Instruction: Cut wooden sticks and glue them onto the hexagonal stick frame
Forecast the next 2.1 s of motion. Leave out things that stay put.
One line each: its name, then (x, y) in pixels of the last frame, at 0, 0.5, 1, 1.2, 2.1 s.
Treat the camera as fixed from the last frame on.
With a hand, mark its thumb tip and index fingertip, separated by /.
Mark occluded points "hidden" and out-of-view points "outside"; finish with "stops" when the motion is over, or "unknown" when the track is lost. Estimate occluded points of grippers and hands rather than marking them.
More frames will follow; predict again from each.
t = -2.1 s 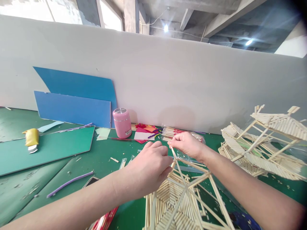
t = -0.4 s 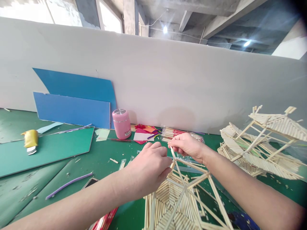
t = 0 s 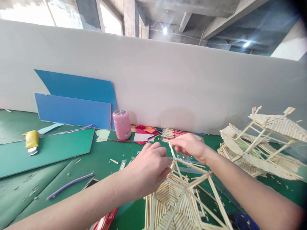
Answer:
short wooden stick: (172, 151) (172, 150) (173, 151) (172, 150) (187, 172)
left hand: (169, 166)/(168, 173) (175, 166)/(178, 166) (174, 166)/(180, 167) (174, 167)/(181, 166) unknown
right hand: (171, 142)/(171, 148) (174, 147)/(166, 142) (174, 145)/(166, 142) (174, 145)/(166, 142) outside

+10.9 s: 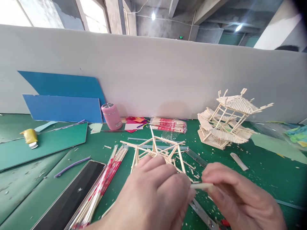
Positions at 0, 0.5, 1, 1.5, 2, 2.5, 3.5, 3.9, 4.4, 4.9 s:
short wooden stick: (200, 186) (188, 137) (184, 140) stops
blue hot glue gun: (222, 173) (210, 177) stops
left hand: (191, 186)/(186, 196) (168, 135)/(170, 137) (173, 141)/(176, 145) (173, 143)/(177, 145) (170, 141)/(181, 145) (168, 142)/(177, 148) (169, 142)/(178, 147) stops

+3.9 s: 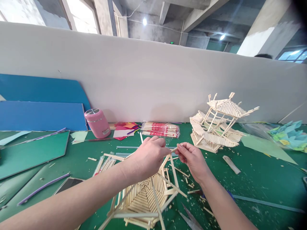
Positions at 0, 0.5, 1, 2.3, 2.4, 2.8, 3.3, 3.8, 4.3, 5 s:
left hand: (162, 152)/(173, 156) (161, 153)/(171, 156) (163, 154)/(172, 156) (162, 154)/(172, 155) (162, 154)/(172, 155) (161, 155)/(166, 160) stops

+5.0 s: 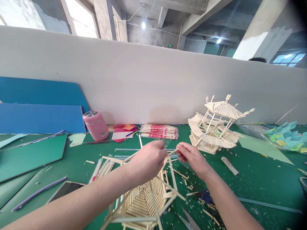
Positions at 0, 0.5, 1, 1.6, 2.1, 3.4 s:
left hand: (160, 157)/(163, 164) (160, 157)/(164, 162) (163, 158)/(173, 159) (99, 225)/(120, 214) outside/(118, 229) outside
right hand: (178, 145)/(179, 155) (178, 145)/(179, 155) (181, 148)/(178, 148) (212, 176)/(208, 170) (211, 196)/(206, 191) outside

